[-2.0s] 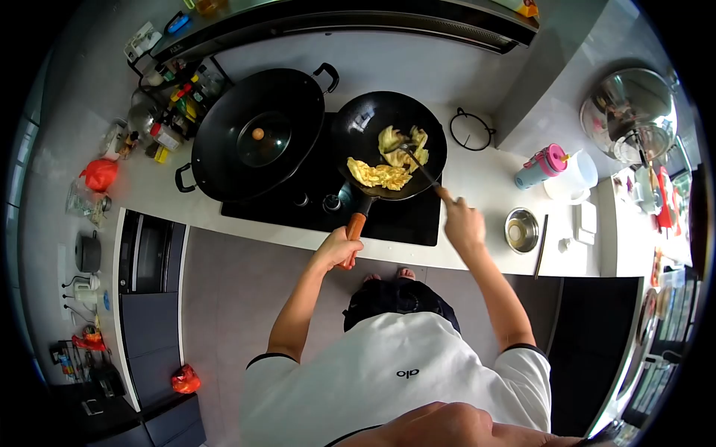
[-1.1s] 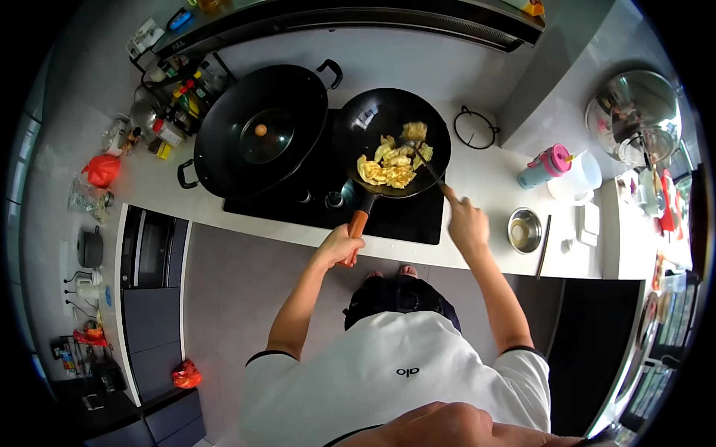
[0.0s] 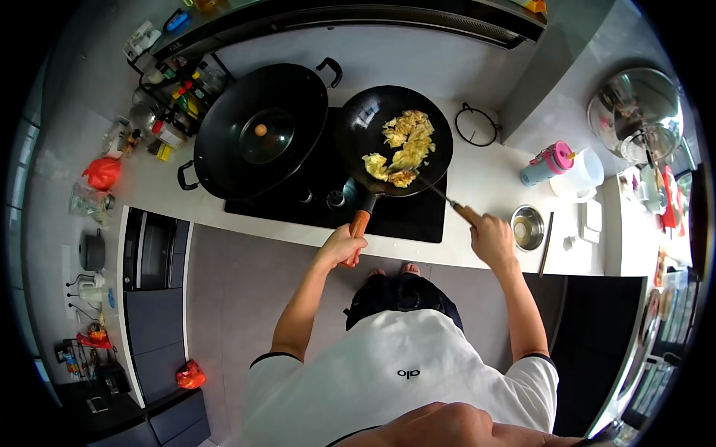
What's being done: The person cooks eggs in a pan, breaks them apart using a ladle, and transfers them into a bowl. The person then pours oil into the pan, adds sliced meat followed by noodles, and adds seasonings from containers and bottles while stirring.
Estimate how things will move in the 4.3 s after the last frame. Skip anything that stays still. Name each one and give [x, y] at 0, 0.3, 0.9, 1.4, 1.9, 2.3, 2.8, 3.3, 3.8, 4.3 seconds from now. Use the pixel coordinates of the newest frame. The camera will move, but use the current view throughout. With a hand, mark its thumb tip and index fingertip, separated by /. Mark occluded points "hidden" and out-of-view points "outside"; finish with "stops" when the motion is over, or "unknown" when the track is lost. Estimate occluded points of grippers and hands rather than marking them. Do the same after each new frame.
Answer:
metal ladle with wooden handle: [442, 196] [453, 187] [439, 186] [447, 208] [454, 157] [433, 184] [453, 186] [440, 169] [421, 181] [421, 190]
scrambled eggs: [405, 149] [402, 147] [399, 149] [406, 145] [406, 137] [399, 143] [399, 151] [395, 135] [393, 144] [400, 144]
small steel bowl: [527, 228] [527, 228] [527, 228] [527, 228] [527, 228] [527, 228] [510, 211] [485, 190] stops
left hand: [365, 244]/[361, 239] [366, 244]/[361, 240] [366, 243]/[361, 239] [378, 235]/[364, 210] [507, 235]/[502, 222] [511, 219]/[499, 213] [500, 215]/[491, 208] [448, 231]/[447, 231] [347, 224]/[369, 230] [355, 225]/[369, 230]
right hand: [476, 227]/[461, 203] [474, 222]/[465, 198] [471, 221]/[460, 197] [481, 246]/[472, 223] [475, 205]/[472, 180] [466, 217]/[459, 193] [493, 219]/[485, 199] [476, 206]/[467, 185] [452, 216]/[444, 196] [451, 226]/[444, 204]

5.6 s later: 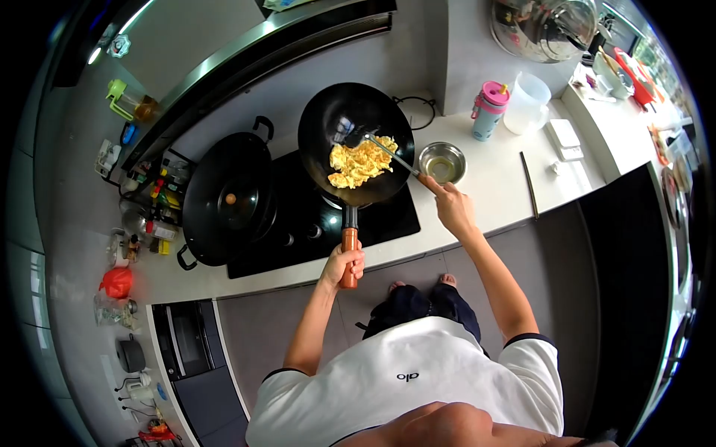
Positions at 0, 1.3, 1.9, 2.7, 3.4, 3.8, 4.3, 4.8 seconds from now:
black pan with wooden handle: [356, 144] [417, 125] [415, 119] [370, 126] [344, 160] stops
metal ladle with wooden handle: [406, 165] [475, 177] [495, 181] [492, 174] [468, 180] [494, 186] [474, 183] [472, 181]
scrambled eggs: [360, 162] [419, 160] [442, 163] stops
left hand: [362, 253]/[357, 250] [435, 237]/[428, 233] [436, 229]/[429, 225] [403, 237]/[398, 234] [357, 244]/[359, 242] [320, 239]/[319, 237] [117, 102]/[113, 118] [110, 104]/[114, 118]
right hand: [442, 196]/[424, 174] [501, 205]/[496, 183] [524, 215]/[518, 194] [515, 218]/[516, 198] [477, 226]/[482, 208] [492, 229]/[500, 217] [475, 225]/[482, 214] [464, 200]/[471, 184]

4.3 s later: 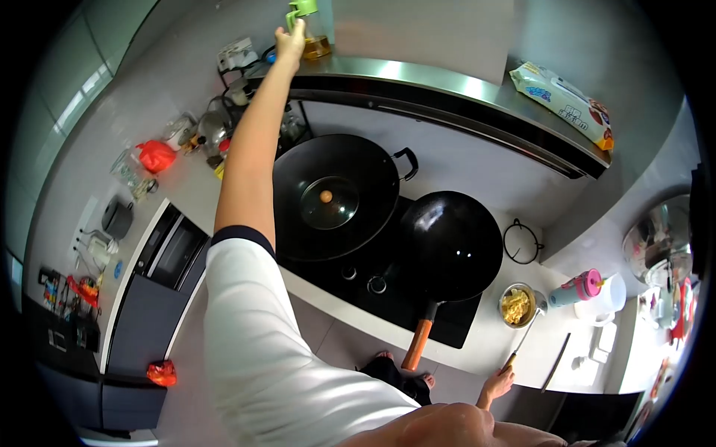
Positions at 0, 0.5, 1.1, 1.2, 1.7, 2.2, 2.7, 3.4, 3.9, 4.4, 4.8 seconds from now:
oil bottle with green lid: [310, 30] [336, 53] [423, 254] [442, 246] [402, 203] [434, 230] [386, 99] [306, 32] [344, 47] hidden hidden
left hand: [302, 18]/[281, 29] [308, 16]/[300, 36] [449, 257]/[432, 251] [466, 252]/[451, 247] [433, 199]/[415, 195] [451, 201]/[436, 218] [328, 61]/[336, 82] [283, 14]/[289, 18] [311, 27]/[295, 32] [625, 387]/[639, 375] unknown
right hand: [500, 371]/[511, 366] [514, 352]/[529, 346] [519, 356]/[533, 348] [521, 365]/[534, 359] [522, 369]/[536, 362] [517, 351]/[530, 341] [516, 341]/[528, 332] [521, 337]/[534, 325] [541, 384]/[556, 378] outside unknown

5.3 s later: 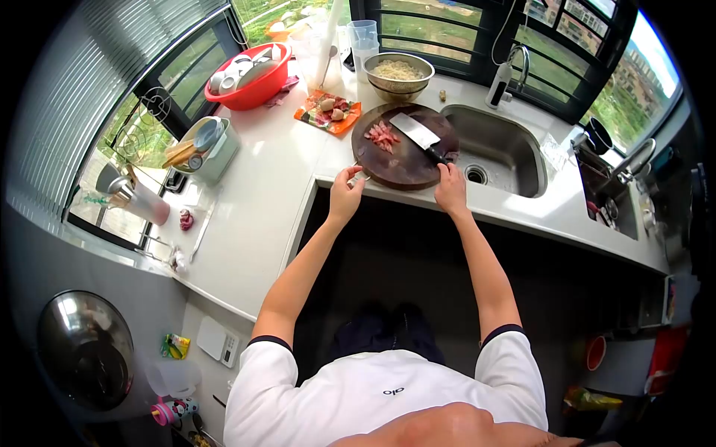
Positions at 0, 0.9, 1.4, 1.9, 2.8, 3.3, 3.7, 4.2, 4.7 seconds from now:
cleaver with black handle: [417, 134] [409, 135] [381, 150] [242, 416] outside outside [281, 329] [400, 160] [392, 155]
sliced red meat: [381, 135] [383, 134] [363, 138] [223, 409] outside outside stops
left hand: [362, 180]/[359, 168] [393, 124]/[376, 118] [370, 129]/[354, 126] [216, 417]/[204, 427] outside outside [205, 431]/[200, 426] [275, 272]/[273, 264] [235, 338]/[230, 331]
right hand: [442, 183]/[441, 165] [428, 145]/[423, 146] [394, 159]/[390, 162] [267, 429]/[264, 427] outside outside [290, 384]/[289, 372] [405, 193]/[404, 180] [374, 186]/[372, 167]

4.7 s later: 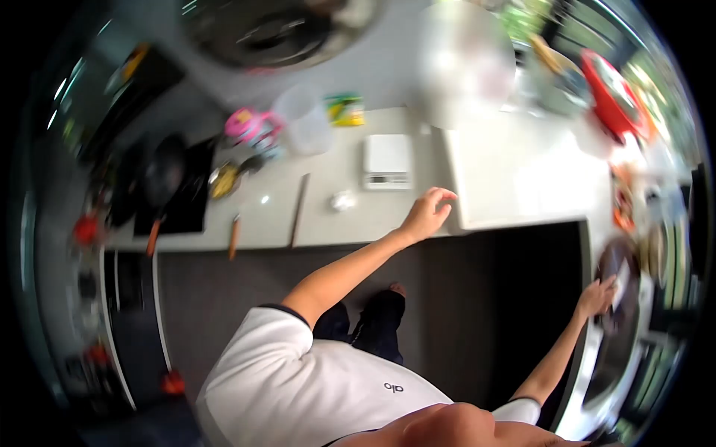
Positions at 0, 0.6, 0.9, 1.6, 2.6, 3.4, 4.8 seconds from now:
black pan with wooden handle: [164, 171] [164, 171] [164, 171] [159, 180] [156, 182] [153, 184] [150, 186]
metal ladle with wooden handle: [238, 207] [235, 205] [237, 210] [168, 188] [164, 187] [168, 188] [162, 205]
sliced red meat: [173, 180] [173, 180] [173, 180] [170, 186] [157, 177] [158, 189] [141, 200]
left hand: [449, 207]/[453, 198] [163, 275]/[163, 271] [149, 261]/[154, 260] [143, 241]/[148, 244] stops
right hand: [601, 283]/[615, 276] [221, 245]/[222, 223] [225, 253]/[222, 232] [160, 202]/[158, 195] [154, 209]/[155, 199] [157, 209]/[158, 202] [145, 222]/[146, 218]

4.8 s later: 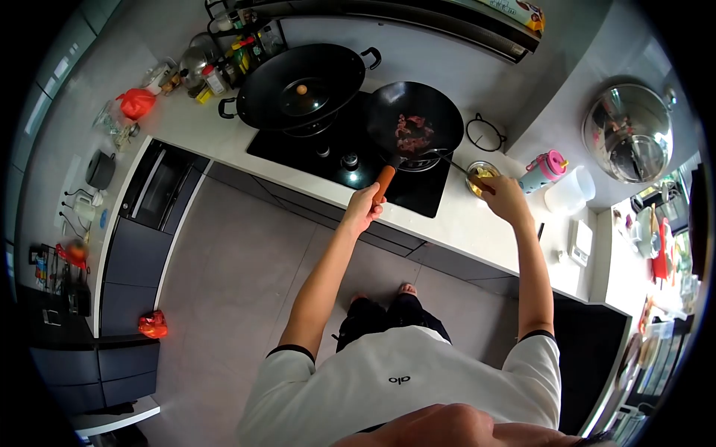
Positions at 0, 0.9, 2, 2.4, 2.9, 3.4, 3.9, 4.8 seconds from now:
metal ladle with wooden handle: [463, 171] [435, 161] [449, 163] [443, 137] [444, 163] [431, 166] [454, 189] [579, 286]
left hand: [376, 183]/[381, 193] [376, 183]/[381, 194] [375, 183]/[381, 195] [379, 186]/[384, 195] [379, 187]/[385, 196] [367, 191]/[381, 207] [369, 201]/[389, 212] [602, 330]/[599, 331]
right hand: [485, 190]/[477, 182] [452, 183]/[448, 176] [465, 187]/[459, 172] [446, 160]/[446, 147] [452, 191]/[449, 175] [438, 188]/[436, 172] [434, 203]/[443, 196] [598, 363]/[599, 360]

